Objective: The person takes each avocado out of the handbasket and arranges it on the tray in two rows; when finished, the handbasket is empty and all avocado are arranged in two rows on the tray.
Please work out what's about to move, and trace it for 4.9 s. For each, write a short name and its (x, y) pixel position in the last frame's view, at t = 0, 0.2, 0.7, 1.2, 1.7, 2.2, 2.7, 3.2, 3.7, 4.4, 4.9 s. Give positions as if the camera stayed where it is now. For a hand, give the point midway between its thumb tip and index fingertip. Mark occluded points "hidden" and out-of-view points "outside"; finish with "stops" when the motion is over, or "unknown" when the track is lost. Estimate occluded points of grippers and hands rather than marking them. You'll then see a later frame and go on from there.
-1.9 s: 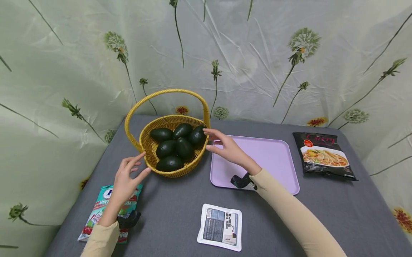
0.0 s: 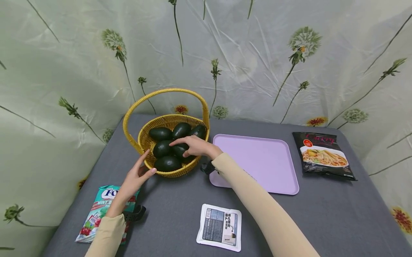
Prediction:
dark green avocado: (182, 151) (182, 151) (187, 144) (215, 137) (226, 144) (225, 145) (227, 145) stops
right hand: (174, 151) (173, 150) (180, 137) (212, 129) (224, 137) (224, 137) (226, 137) (229, 135) (229, 130) (173, 148) (163, 161)

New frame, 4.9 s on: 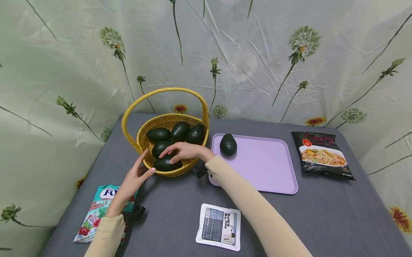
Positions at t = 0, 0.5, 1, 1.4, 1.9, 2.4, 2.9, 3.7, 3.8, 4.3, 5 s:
dark green avocado: (168, 163) (170, 160) (196, 140) (236, 136) (253, 146) stops
right hand: (162, 161) (163, 158) (193, 135) (236, 131) (253, 140) (251, 142) (250, 140) (234, 128) (224, 128) (172, 137) (159, 146)

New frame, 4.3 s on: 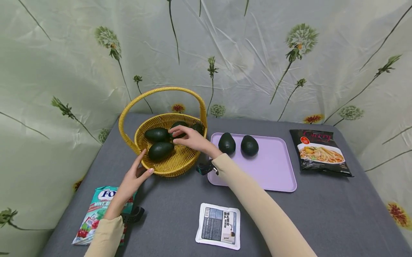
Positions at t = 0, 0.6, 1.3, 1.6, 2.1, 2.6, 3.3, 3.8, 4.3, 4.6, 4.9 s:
dark green avocado: (161, 151) (160, 151) (159, 154) (162, 154) (175, 147) (211, 140) (268, 144) (272, 147) stops
right hand: (169, 137) (157, 146) (154, 149) (155, 149) (166, 143) (207, 133) (266, 137) (270, 140) (270, 140) (271, 139) (273, 133)

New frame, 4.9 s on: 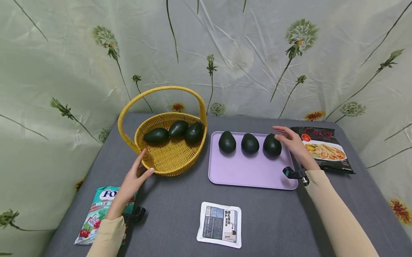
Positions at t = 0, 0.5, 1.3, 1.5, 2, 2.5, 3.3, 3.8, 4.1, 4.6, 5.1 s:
dark green avocado: (194, 132) (194, 132) (192, 136) (189, 140) (183, 144) (179, 150) (205, 139) (224, 157) (228, 165) (228, 169) (228, 170)
right hand: (274, 131) (246, 125) (181, 128) (179, 131) (175, 140) (170, 148) (200, 135) (222, 154) (225, 163) stops

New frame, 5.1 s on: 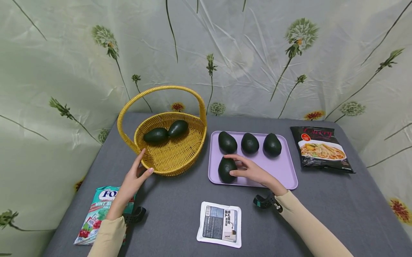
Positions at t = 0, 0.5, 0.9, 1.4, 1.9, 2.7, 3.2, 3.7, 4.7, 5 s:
dark green avocado: (178, 128) (178, 128) (178, 128) (178, 128) (178, 128) (177, 130) (174, 144) (172, 146) (211, 135) (236, 146)
right hand: (226, 164) (232, 147) (224, 141) (226, 139) (221, 134) (174, 128) (175, 137) (168, 146) (210, 131) (234, 141)

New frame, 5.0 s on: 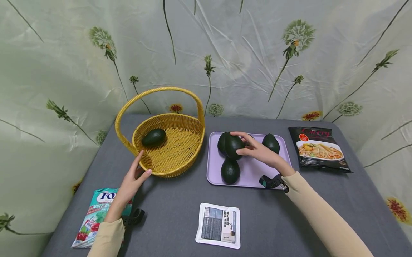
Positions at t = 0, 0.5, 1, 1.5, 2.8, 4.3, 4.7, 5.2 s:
dark green avocado: (234, 146) (251, 164) (250, 170) stops
right hand: (232, 142) (251, 161) (252, 168) (253, 168) (253, 166) (206, 138) (166, 130) (151, 136)

